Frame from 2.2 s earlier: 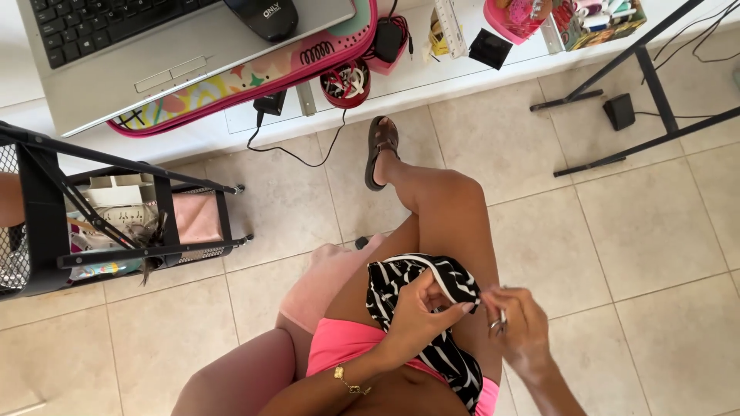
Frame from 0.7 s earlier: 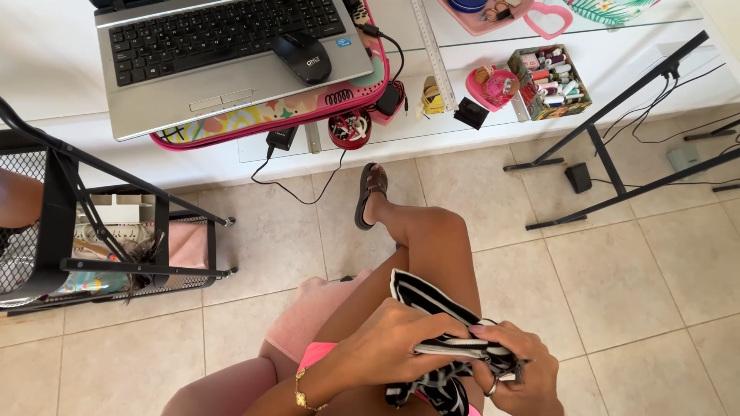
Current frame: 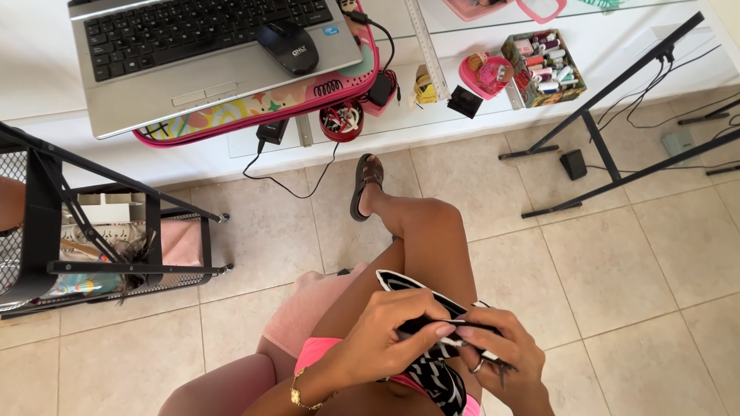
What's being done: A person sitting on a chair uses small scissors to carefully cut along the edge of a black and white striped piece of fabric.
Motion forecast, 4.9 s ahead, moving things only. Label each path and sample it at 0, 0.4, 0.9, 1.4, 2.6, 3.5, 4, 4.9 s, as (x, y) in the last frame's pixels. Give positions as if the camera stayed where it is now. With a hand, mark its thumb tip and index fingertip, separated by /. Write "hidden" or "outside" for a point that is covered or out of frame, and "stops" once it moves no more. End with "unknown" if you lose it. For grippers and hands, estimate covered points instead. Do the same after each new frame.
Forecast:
black and white striped fabric: (434, 341) (425, 333) (425, 311) (427, 303) (425, 320) (428, 318) (433, 306) (430, 302)
small metal scissors: (488, 363) (488, 345) (492, 333) (497, 316) (506, 336) (495, 326) (494, 323) (485, 381)
left hand: (450, 323)/(446, 331) (455, 327)/(452, 315) (450, 317)/(448, 313) (448, 312)/(438, 302) (441, 313)/(455, 300) (412, 300)/(432, 296) (447, 315)/(446, 287) (456, 365)/(451, 361)
right hand: (461, 344)/(466, 331) (462, 326)/(462, 310) (472, 345)/(462, 301) (462, 305)/(463, 304) (467, 336)/(475, 307) (458, 320)/(462, 320) (481, 307)/(470, 309) (480, 324)/(463, 338)

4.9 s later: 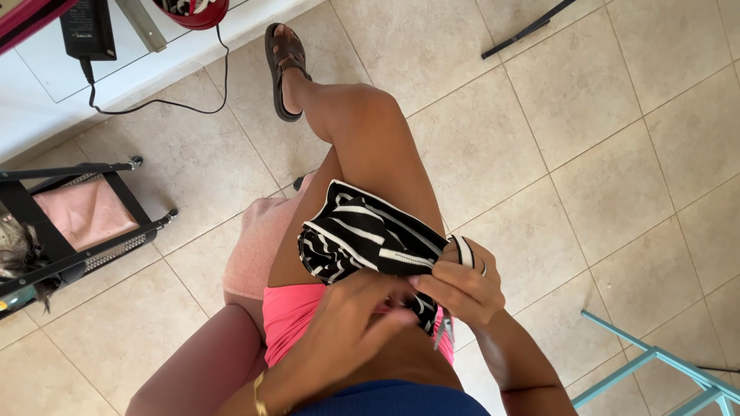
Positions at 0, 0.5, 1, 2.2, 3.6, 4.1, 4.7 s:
small metal scissors: (446, 321) (466, 290) (423, 318) (426, 316) (430, 317) stops
left hand: (412, 312)/(408, 300) (398, 269)/(393, 264) (398, 277)/(393, 276) (403, 285)/(396, 276) (401, 289)/(396, 283) stops
right hand: (433, 254)/(415, 278) (410, 297)/(428, 266) (406, 380)/(401, 313) (410, 367)/(396, 317) (418, 369)/(397, 326) (414, 366)/(396, 329) (414, 371)/(396, 332)

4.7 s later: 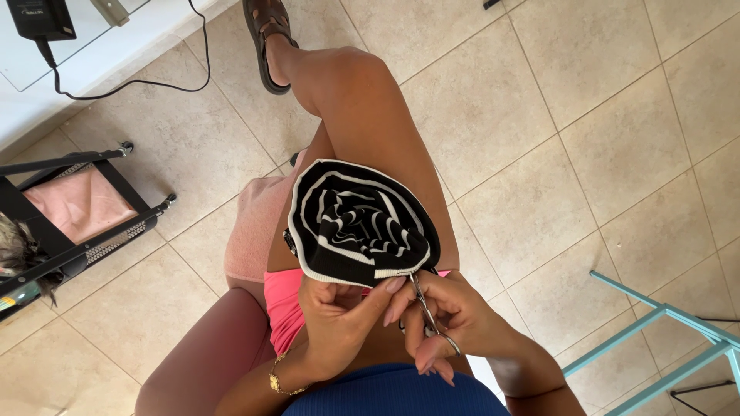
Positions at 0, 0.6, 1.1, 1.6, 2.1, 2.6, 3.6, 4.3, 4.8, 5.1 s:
small metal scissors: (427, 312) (430, 311) (429, 312) (429, 311) (428, 313) (429, 313) (483, 310) (495, 246) (468, 315) (481, 287)
left hand: (397, 279)/(389, 274) (401, 281)/(396, 275) (401, 281)/(394, 278) (401, 281)/(395, 276) (402, 282)/(396, 280) (403, 283)/(397, 280) (405, 283)/(395, 274) (407, 276)/(399, 267) (397, 270)/(381, 254) (371, 259)/(369, 241)
right hand: (412, 365)/(393, 322) (417, 363)/(397, 321) (416, 364)/(396, 325) (417, 364)/(396, 323) (417, 366)/(398, 326) (420, 366)/(398, 326) (426, 299)/(453, 286) (475, 206)/(479, 221) (418, 258)/(426, 265) (465, 267)/(449, 253)

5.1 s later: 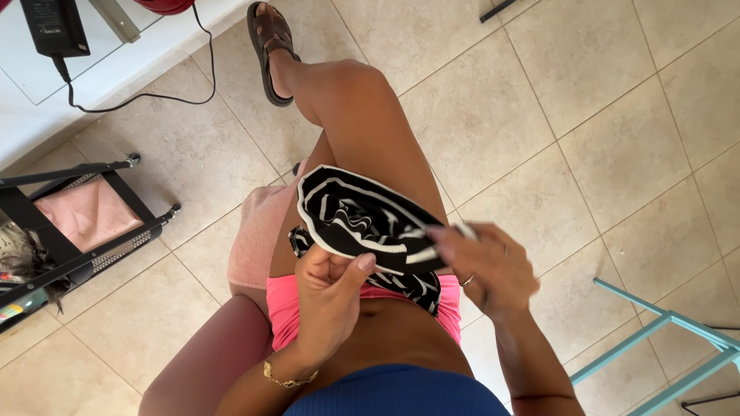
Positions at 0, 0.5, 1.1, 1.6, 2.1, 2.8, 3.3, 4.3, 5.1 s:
black and white striped fabric: (370, 231) (376, 226) (378, 227) (379, 228) (377, 226) (376, 225) (376, 225) (376, 226) (360, 251)
small metal scissors: (476, 283) (419, 317) (422, 311) (421, 309) (424, 308) (427, 308) (429, 306) (427, 310) (455, 278)
left hand: (370, 257)/(368, 240) (391, 278)/(382, 278) (393, 279)/(384, 279) (396, 283)/(388, 281) (393, 281)/(383, 281) (390, 278)/(383, 273) (393, 281)/(384, 279) (392, 281)/(383, 282) (405, 269)/(399, 266)
right hand: (461, 263)/(444, 250) (421, 395)/(400, 320) (433, 370)/(401, 322) (416, 370)/(402, 321) (397, 357)/(403, 320) (430, 358)/(402, 321) (432, 361)/(404, 322) (409, 364)/(401, 324) (420, 254)/(417, 250)

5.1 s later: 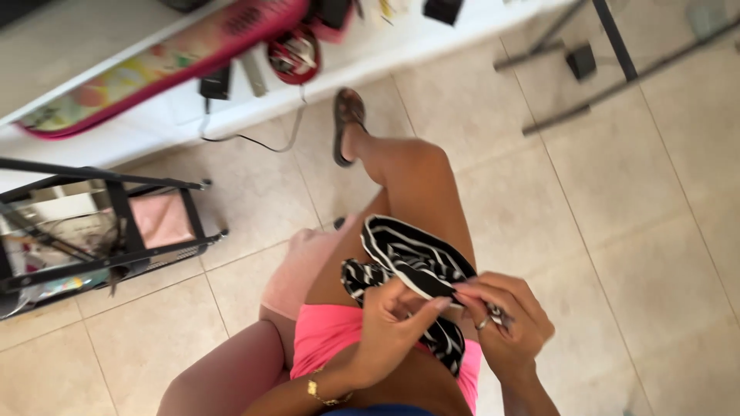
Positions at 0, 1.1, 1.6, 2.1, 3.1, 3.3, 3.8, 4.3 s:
black and white striped fabric: (414, 277) (410, 285) (415, 282) (413, 277) (408, 299) (407, 295) (422, 274) (439, 244)
small metal scissors: (493, 315) (501, 311) (516, 309) (478, 324) (472, 306) (483, 287) (493, 249) (532, 248)
left hand: (449, 301)/(444, 298) (456, 303)/(437, 313) (449, 295)/(425, 303) (424, 274)/(424, 271) (401, 287)/(402, 283) (420, 291)/(400, 300) (397, 228)/(394, 207) (397, 205)/(408, 218)
right hand: (465, 289)/(463, 286) (482, 289)/(483, 284) (498, 279)/(496, 280) (455, 315)/(463, 306) (439, 309)/(439, 295) (446, 286)/(447, 283) (462, 245)/(466, 246) (482, 255)/(489, 227)

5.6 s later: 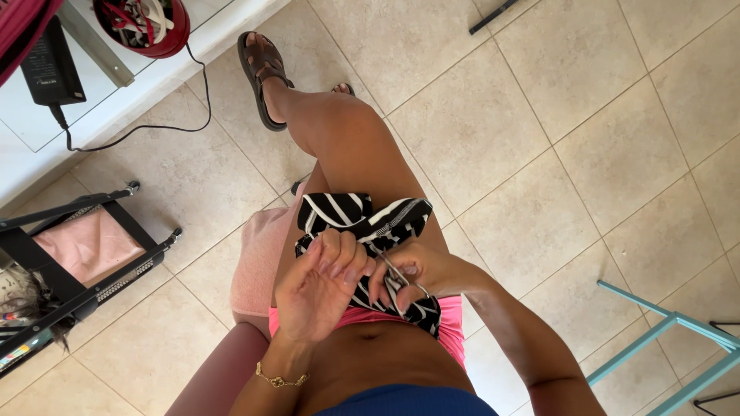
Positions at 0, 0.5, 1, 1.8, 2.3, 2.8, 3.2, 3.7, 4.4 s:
black and white striped fabric: (370, 245) (369, 246) (362, 247) (353, 248) (348, 265) (342, 297) (346, 371) outside outside
small metal scissors: (393, 269) (409, 257) (411, 259) (355, 272) (373, 195) (353, 232) (420, 344) outside outside
left hand: (319, 243)/(319, 269) (310, 246)/(311, 271) (308, 250)/(308, 281) (300, 264)/(289, 307) (318, 220)/(308, 185) (323, 236)/(324, 242) (279, 315)/(286, 312) outside/(309, 404) outside
right hand: (399, 314)/(374, 296) (417, 299)/(386, 291) (408, 294)/(395, 293) (341, 308)/(350, 309) (346, 197)/(343, 180) (351, 235)/(335, 218) (371, 323)/(377, 319) (394, 411)/(402, 401) outside

